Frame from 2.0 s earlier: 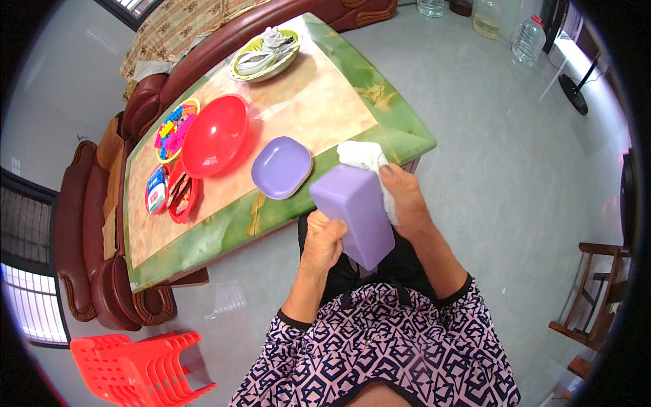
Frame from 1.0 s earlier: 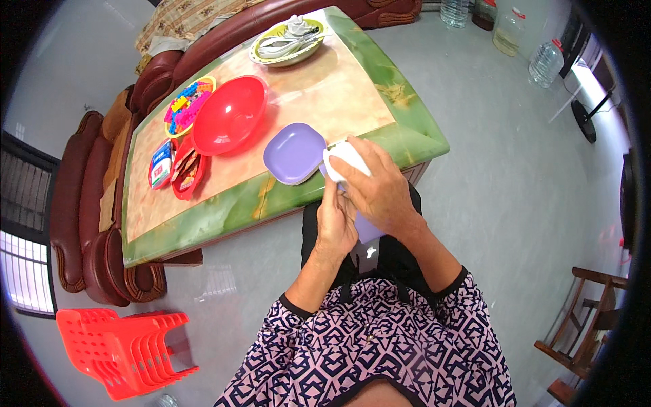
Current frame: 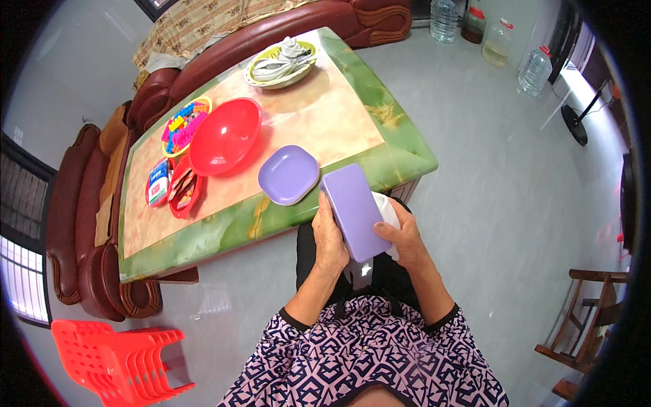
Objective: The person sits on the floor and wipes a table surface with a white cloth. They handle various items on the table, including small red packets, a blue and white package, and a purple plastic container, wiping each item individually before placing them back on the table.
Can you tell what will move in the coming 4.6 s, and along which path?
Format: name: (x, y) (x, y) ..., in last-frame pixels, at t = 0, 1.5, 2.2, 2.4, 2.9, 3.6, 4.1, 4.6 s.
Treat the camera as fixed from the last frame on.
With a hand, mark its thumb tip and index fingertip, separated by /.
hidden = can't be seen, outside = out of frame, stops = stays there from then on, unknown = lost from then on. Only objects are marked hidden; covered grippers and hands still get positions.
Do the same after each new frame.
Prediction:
purple rectangular plastic holder: (356, 212) (337, 185) (342, 194) (359, 179) (366, 128) (347, 117) stops
white cloth: (387, 216) (343, 202) (392, 214) (408, 186) (400, 136) (389, 131) (370, 174) (389, 192)
purple square plate: (289, 175) (289, 175) (289, 175) (289, 175) (289, 175) (286, 172) (320, 176) (347, 192)
left hand: (322, 191)/(341, 187) (328, 194)/(322, 184) (328, 194)/(313, 178) (345, 194)/(324, 167) (318, 194)/(306, 179) (307, 188)/(304, 187) (341, 202)/(338, 196) (333, 201)/(327, 181)
right hand: (377, 225)/(372, 198) (349, 222)/(347, 197) (379, 216)/(382, 205) (395, 197)/(399, 186) (395, 142)/(396, 135) (383, 141)/(390, 113) (362, 174)/(366, 154) (382, 183)/(380, 176)

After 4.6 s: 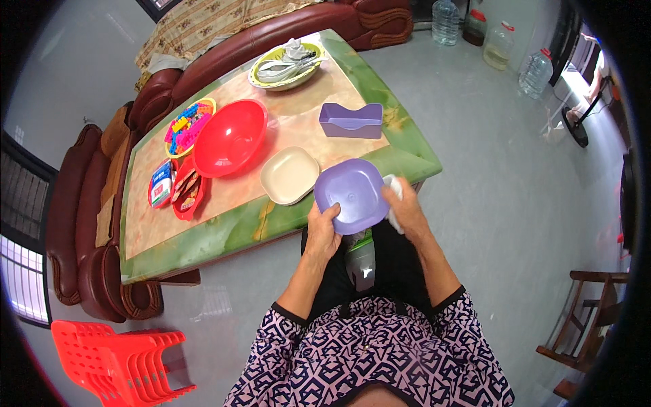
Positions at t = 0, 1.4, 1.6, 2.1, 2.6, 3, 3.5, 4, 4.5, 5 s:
white cloth: (394, 195) (349, 162) (339, 185) (353, 159) (358, 157) (357, 181) (333, 194) (370, 165) (361, 192) (352, 193)
purple square plate: (352, 195) (358, 182) (359, 182) (358, 182) (357, 182) (355, 182) (356, 185) (364, 194) (369, 225) (366, 221)
left hand: (338, 204)/(332, 184) (336, 179)/(336, 168) (323, 175)/(342, 170) (333, 176)/(336, 168) (332, 175)/(335, 164) (327, 175)/(333, 167) (316, 177)/(337, 178) (343, 188)/(342, 176) (342, 190)/(372, 189) (334, 200)/(364, 188)
right hand: (386, 186)/(384, 179) (356, 172)/(356, 163) (346, 194)/(343, 189) (356, 168)/(354, 163) (363, 172)/(356, 161) (366, 194)/(363, 189) (338, 200)/(332, 192) (373, 177)/(371, 166) (366, 202)/(362, 192) (356, 209)/(355, 194)

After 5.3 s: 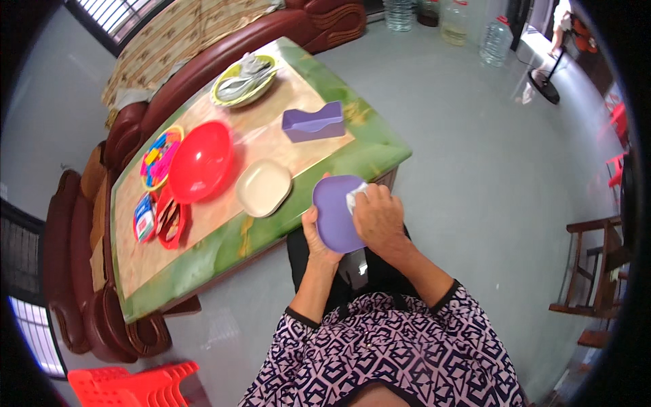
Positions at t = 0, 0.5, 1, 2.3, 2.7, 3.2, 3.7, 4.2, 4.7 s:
white cloth: (355, 197) (306, 196) (320, 202) (323, 247) (302, 226) (296, 209) (358, 198) (358, 191) (335, 181)
purple square plate: (342, 213) (340, 211) (321, 210) (318, 213) (326, 217) (338, 223) (353, 222) (327, 204) (332, 225)
left hand: (312, 204)/(328, 176) (295, 206)/(315, 181) (285, 208)/(304, 176) (283, 212)/(298, 177) (286, 216)/(306, 184) (294, 220)/(319, 196) (330, 224)/(335, 199) (320, 207)/(316, 194) (328, 223)/(340, 205)
right hand: (358, 210)/(362, 204) (317, 214)/(311, 193) (330, 223)/(321, 200) (336, 247)/(328, 241) (313, 238)/(302, 226) (315, 220)/(301, 202) (360, 190)/(354, 185) (363, 189)/(360, 169) (331, 176)/(325, 175)

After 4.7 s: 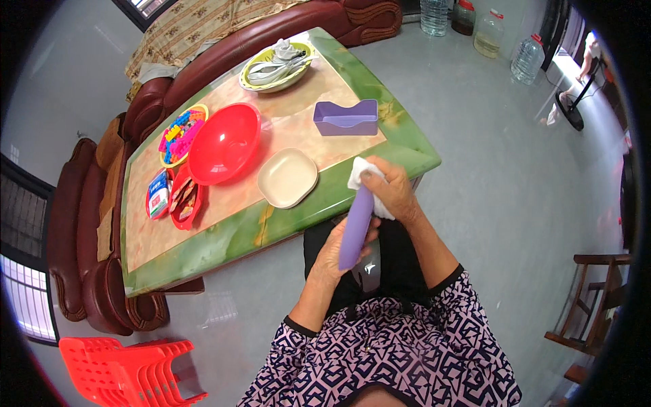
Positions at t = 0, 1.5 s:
white cloth: (366, 181) (340, 187)
purple square plate: (356, 226) (339, 203)
left hand: (352, 223)/(366, 206) (322, 208)/(333, 190)
right hand: (363, 176)/(356, 174) (349, 196)/(338, 177)

